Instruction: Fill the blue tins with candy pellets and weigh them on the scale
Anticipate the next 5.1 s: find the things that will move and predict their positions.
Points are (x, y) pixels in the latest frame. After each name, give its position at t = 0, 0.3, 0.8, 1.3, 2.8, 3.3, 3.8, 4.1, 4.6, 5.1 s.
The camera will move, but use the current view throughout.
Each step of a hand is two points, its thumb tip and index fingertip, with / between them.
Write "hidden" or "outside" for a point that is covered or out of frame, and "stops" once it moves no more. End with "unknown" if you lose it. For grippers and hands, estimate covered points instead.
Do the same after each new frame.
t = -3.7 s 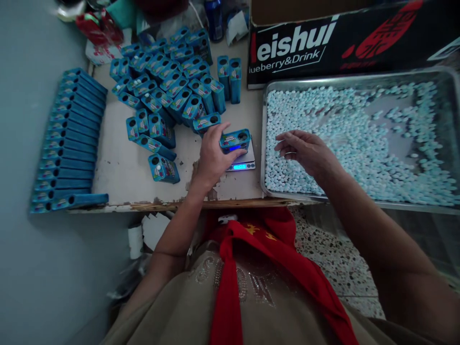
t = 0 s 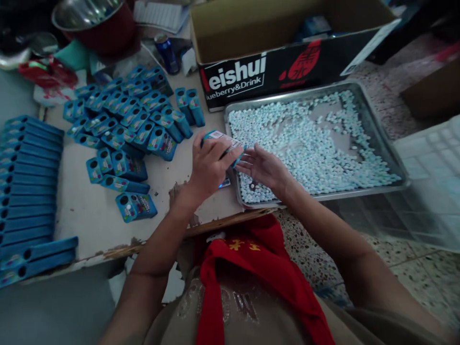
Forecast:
blue tin: (224, 146) (232, 149) (46, 195) (44, 253) hidden (39, 244) stops
blue tin: (136, 206) (136, 206) (136, 206) (136, 206) (136, 206) (136, 206) (136, 206) (136, 206) (212, 163) (215, 162)
handful of candy pellets: hidden hidden hidden hidden hidden hidden (292, 147) (288, 149) (281, 147) (272, 153)
left hand: (229, 157)/(242, 153) (231, 153)/(228, 143) (83, 200)/(62, 179) (50, 252)/(62, 232) (111, 237)/(103, 216) (135, 218)/(138, 213) (165, 207)/(168, 205) (181, 191)/(174, 180) (210, 172)/(197, 156) (204, 175)/(190, 157)

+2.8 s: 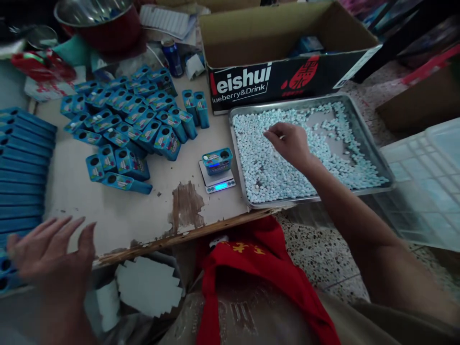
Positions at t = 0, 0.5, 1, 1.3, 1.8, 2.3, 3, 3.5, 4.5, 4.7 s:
handful of candy pellets: hidden hidden (293, 148) (289, 150) (283, 148) (276, 153) (259, 154) (233, 146) (273, 151) (262, 148)
left hand: (109, 239)/(103, 214) (137, 218)/(141, 212) (169, 206)/(171, 204) (185, 189)/(179, 178) (216, 171)/(202, 155) (208, 174)/(195, 155) (221, 171)/(209, 153) (214, 171)/(201, 157) (226, 153)/(224, 155) (221, 153)/(217, 149)
right hand: (261, 134)/(260, 136) (243, 149)/(245, 136) (285, 138)/(285, 153) (293, 137)/(294, 155) (281, 144)/(284, 146) (268, 149)/(270, 147) (247, 154)/(248, 148) (226, 163)/(226, 153) (260, 145)/(265, 141) (246, 141)/(251, 142)

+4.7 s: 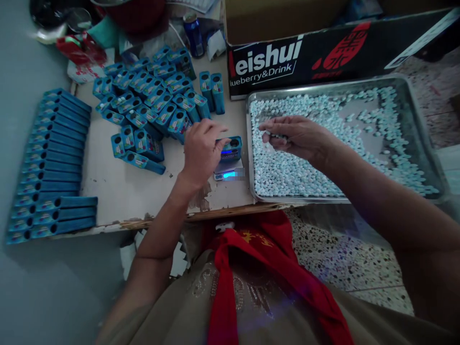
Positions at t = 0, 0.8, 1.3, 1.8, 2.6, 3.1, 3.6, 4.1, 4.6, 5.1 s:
handful of candy pellets: (275, 137) hidden hidden hidden hidden hidden (291, 135) (305, 142) (302, 141) (299, 141)
left hand: (230, 139)/(226, 134) (180, 160)/(176, 152) (182, 161)/(177, 151) (197, 158)/(191, 146) (213, 160)/(206, 142) (212, 159)/(205, 140) (213, 145)/(212, 144) (227, 129)/(226, 131) (208, 130)/(206, 131) (214, 135)/(211, 134)
right hand: (257, 128)/(263, 129) (235, 145)/(235, 130) (233, 147)/(234, 140) unknown

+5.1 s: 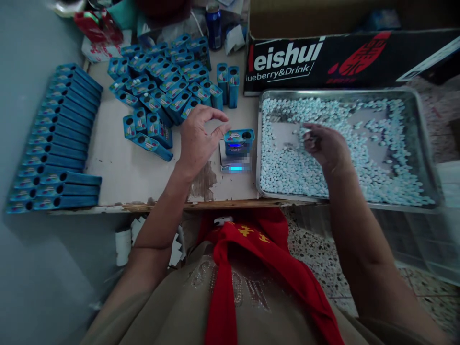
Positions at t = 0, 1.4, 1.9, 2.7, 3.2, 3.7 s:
blue tin: (239, 141) (54, 148) (87, 176) (77, 158) stops
blue tin: (152, 146) (152, 146) (152, 146) (149, 158) (235, 139) (235, 139)
left hand: (229, 123)/(226, 122) (68, 149)/(58, 135) (89, 167)/(86, 170) (154, 160)/(130, 151) (232, 147)/(235, 129) (201, 143)/(195, 131)

